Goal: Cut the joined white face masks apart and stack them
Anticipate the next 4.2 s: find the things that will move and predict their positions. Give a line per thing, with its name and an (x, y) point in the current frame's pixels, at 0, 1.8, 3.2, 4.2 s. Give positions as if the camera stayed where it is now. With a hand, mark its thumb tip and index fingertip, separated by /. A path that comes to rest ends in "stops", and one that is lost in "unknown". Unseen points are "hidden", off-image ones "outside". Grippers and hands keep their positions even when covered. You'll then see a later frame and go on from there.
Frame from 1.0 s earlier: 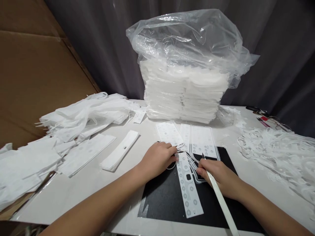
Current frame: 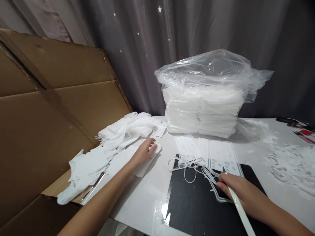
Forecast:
white-handled craft knife: (239, 207) (255, 219) (247, 210) (249, 187)
single white printed mask strip: (148, 161) (152, 156) stops
sheet of joined white masks with loops: (205, 156) (209, 156) (207, 162) (205, 164)
left hand: (155, 143)/(155, 141) (202, 179)/(204, 175) (190, 164)/(195, 157) unknown
right hand: (219, 182)/(227, 192) (236, 203)/(238, 199) (222, 184)/(216, 173) (218, 185)/(219, 188)

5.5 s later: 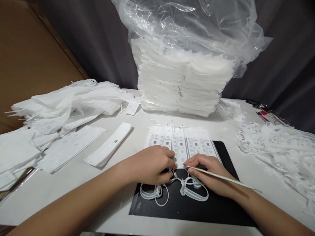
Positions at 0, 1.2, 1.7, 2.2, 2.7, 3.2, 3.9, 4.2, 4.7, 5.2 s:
white-handled craft knife: (221, 178) (216, 178) (226, 180) (212, 183) (210, 187) (203, 203) (213, 182) (213, 200) (213, 212) (212, 206)
right hand: (190, 169)/(192, 173) (187, 171)/(189, 177) (198, 159)/(196, 161) (183, 175)/(182, 178) (183, 175)/(182, 179) (185, 171)/(181, 174) (183, 176)/(188, 180) (183, 175)/(182, 180) (185, 176)/(179, 181) (186, 169)/(177, 166)

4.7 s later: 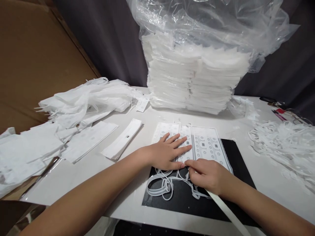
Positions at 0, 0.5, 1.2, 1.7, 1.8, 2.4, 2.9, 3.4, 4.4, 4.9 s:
white-handled craft knife: (224, 207) (223, 201) (237, 188) (235, 190) (235, 191) (233, 182) (234, 179) (233, 181) (234, 170) (234, 172)
left hand: (185, 166)/(191, 147) (187, 161)/(190, 152) (180, 171)/(184, 171) (187, 164)/(187, 165) (187, 164)/(186, 165) (184, 162)/(183, 164) (186, 158)/(184, 162) (186, 164)/(184, 166) (183, 157)/(184, 161) (187, 167)/(186, 171)
right hand: (194, 171)/(189, 176) (196, 164)/(187, 161) (206, 159)/(201, 159) (203, 162)/(203, 164) (203, 162)/(203, 164) (203, 156)/(203, 159) (202, 157)/(202, 159) (201, 157)/(200, 158) (204, 152)/(202, 153) (203, 153)/(201, 153)

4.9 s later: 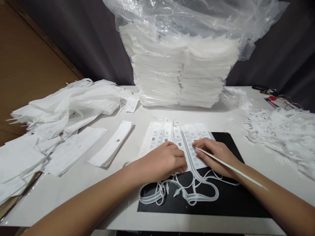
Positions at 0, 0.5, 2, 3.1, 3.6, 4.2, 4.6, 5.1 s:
white-handled craft knife: (230, 167) (230, 168) (228, 163) (229, 163) (228, 164) (232, 182) (222, 187) (218, 190)
left hand: (182, 167)/(182, 171) (174, 166)/(179, 171) (176, 168)/(180, 173) (179, 168)/(180, 172) (173, 168)/(179, 172) (180, 184)/(188, 162) (184, 163)/(188, 163) (193, 178)/(194, 165)
right hand: (197, 150)/(196, 151) (198, 151)/(196, 151) (198, 149)/(196, 148) (198, 150)/(196, 149) (198, 151)/(195, 149) (201, 152)/(197, 151) (195, 169)/(210, 169) (199, 168)/(209, 176)

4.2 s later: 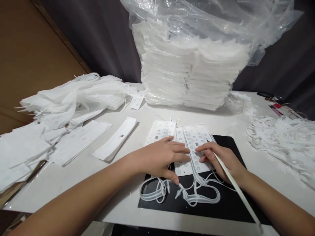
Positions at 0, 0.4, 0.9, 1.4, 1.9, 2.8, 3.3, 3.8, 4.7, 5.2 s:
white-handled craft knife: (234, 185) (224, 189) (220, 191) (226, 190) (214, 192) (213, 193) (217, 189) (217, 187) (199, 175) (248, 158)
left hand: (181, 183)/(190, 162) (187, 162)/(190, 163) (196, 177)/(197, 165) (194, 166)/(194, 164) (193, 162)/(193, 164) (193, 163)/(190, 164) (192, 164)/(193, 162) (190, 169)/(193, 162) (183, 152)/(180, 134) (185, 163)/(198, 156)
right hand: (205, 153)/(200, 152) (198, 170)/(213, 170) (202, 168)/(211, 177) (198, 167)/(216, 170) (201, 166)/(208, 178) (204, 169)/(210, 178) (203, 162)/(216, 173) (207, 160)/(205, 162) (189, 158)/(189, 139) (212, 147)/(208, 149)

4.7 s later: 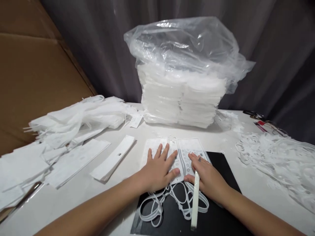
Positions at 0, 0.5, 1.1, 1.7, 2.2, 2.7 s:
white-handled craft knife: (196, 195) (237, 175) (229, 176) (227, 214) (235, 175) (233, 182)
left hand: (179, 170)/(177, 152) (181, 181)/(194, 173) (180, 183)/(193, 178) stops
right hand: (186, 176)/(186, 157) (205, 164)/(202, 167) (199, 179)/(200, 183) (201, 177)/(199, 180) (204, 172)/(204, 176) (200, 182)/(197, 181)

